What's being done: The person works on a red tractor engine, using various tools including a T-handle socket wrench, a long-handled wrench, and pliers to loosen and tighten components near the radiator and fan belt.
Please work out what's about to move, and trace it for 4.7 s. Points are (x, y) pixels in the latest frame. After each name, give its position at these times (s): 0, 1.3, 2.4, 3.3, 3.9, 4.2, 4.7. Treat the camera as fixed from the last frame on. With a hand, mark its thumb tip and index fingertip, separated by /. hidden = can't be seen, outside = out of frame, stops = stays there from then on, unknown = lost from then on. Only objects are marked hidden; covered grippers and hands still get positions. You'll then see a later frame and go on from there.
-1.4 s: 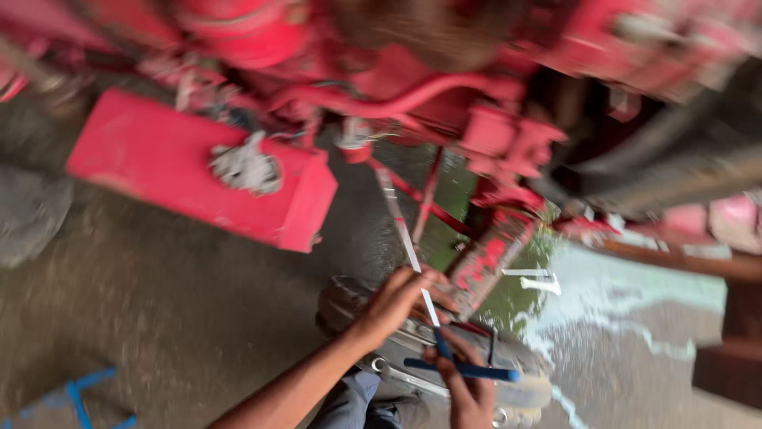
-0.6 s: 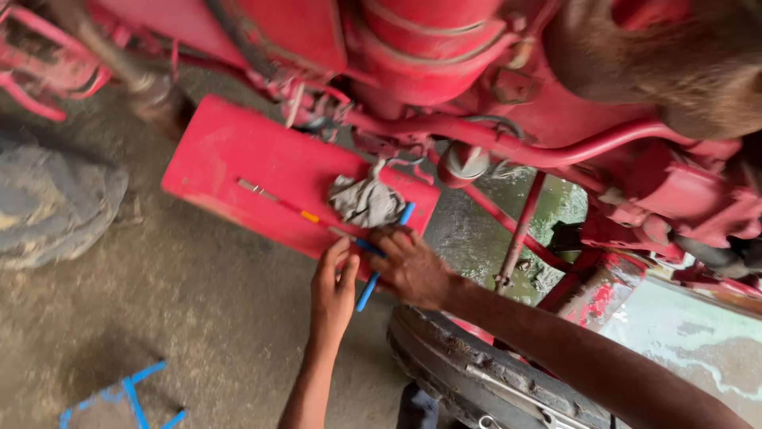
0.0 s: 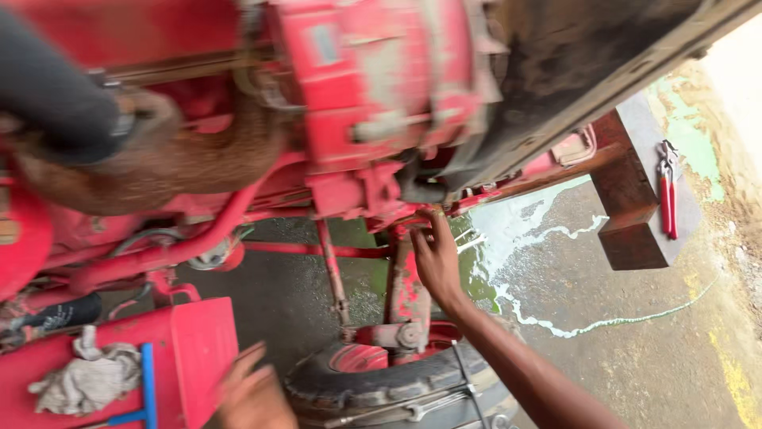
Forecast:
black rubber radiator hose: (417, 191) (416, 159) (423, 157) (387, 171) (398, 170) stops
left hand: (295, 360)/(291, 344) (400, 132)/(406, 114) (402, 130)/(403, 120) (417, 280)/(415, 264) (379, 407)/(379, 392) (253, 424)/(246, 402) (71, 384)/(1, 377)
right hand: (413, 231)/(416, 212) (405, 180)/(410, 178) (407, 162)/(417, 181) (383, 191)/(393, 182) (461, 380)/(454, 373) (424, 385)/(416, 376) (380, 422)/(375, 413)

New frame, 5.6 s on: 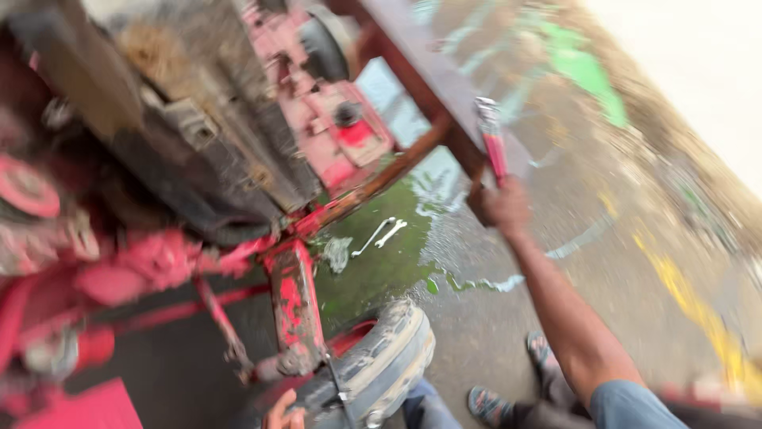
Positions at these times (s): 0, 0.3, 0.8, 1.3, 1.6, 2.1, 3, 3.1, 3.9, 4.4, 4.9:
red-handled pliers: (492, 143) (499, 135) (461, 239) (188, 383) (159, 368) (112, 344) (142, 331) (153, 350) (212, 417) (209, 335) (164, 319)
left hand: (336, 408)/(334, 390) (328, 382)/(321, 364) (244, 268)/(207, 262) (241, 283)/(202, 270) (239, 312)/(239, 306) (229, 323)/(263, 312) (242, 337)/(263, 325) (254, 358)/(275, 341) (285, 423)/(302, 398) (237, 367)/(253, 349) (205, 306)/(227, 292)
right hand: (492, 181)/(509, 170) (501, 170)/(522, 169) (467, 263)/(464, 255) (285, 369)/(281, 353) (232, 376)/(223, 334) (209, 326)/(207, 293) (225, 309)/(243, 302) (232, 329)/(251, 327) (248, 395)/(247, 377) (257, 334)/(259, 312) (234, 314)/(226, 277)

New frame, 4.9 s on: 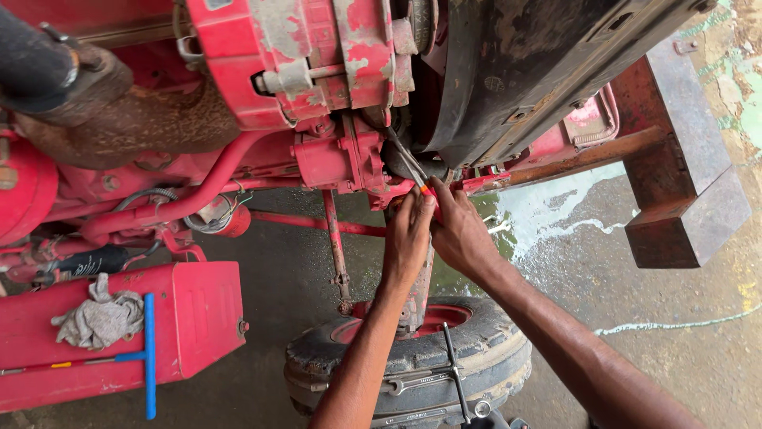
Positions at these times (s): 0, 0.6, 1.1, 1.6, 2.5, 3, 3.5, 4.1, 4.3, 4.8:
red-handled pliers: (424, 191) (429, 186) (434, 186) (431, 188) (241, 350) (86, 329) (106, 333) stops
black rubber radiator hose: (399, 163) (399, 163) (399, 163) (399, 163) (399, 163) (399, 163) (399, 163) (418, 147) stops
left hand: (428, 196)/(431, 193) (433, 189)/(436, 196) (435, 187)/(438, 200) (433, 191)/(438, 193) (236, 357)/(248, 337) (146, 383)/(125, 374) (186, 368)/(170, 359) (398, 115)/(409, 87) (384, 117)/(392, 99) (385, 112)/(389, 103)
right hand: (435, 215)/(436, 178) (441, 215)/(444, 172) (442, 212)/(450, 187) (436, 215)/(448, 192) (272, 378)/(237, 331) (131, 342)/(93, 322) (314, 311)/(309, 286) (405, 175)/(419, 149) (398, 152)/(418, 136) (405, 148)/(426, 147)

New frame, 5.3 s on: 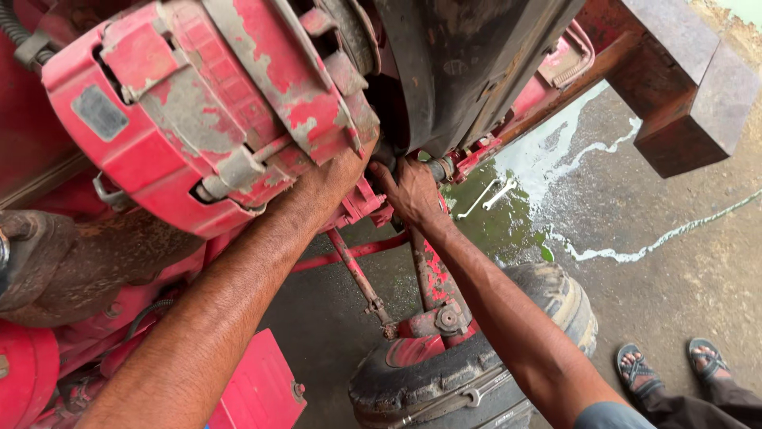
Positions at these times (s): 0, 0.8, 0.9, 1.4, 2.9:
black rubber radiator hose: (387, 161) (380, 179) (382, 180) (393, 190) (437, 191)
left hand: (359, 141)/(357, 133) (324, 139)/(318, 134) (343, 132)/(337, 126) (382, 134)/(382, 114) (400, 142)/(392, 127)
right hand: (375, 166)/(398, 171) (389, 169)/(393, 165) (392, 173)/(391, 162) (401, 164)/(394, 159) (395, 203)/(406, 171)

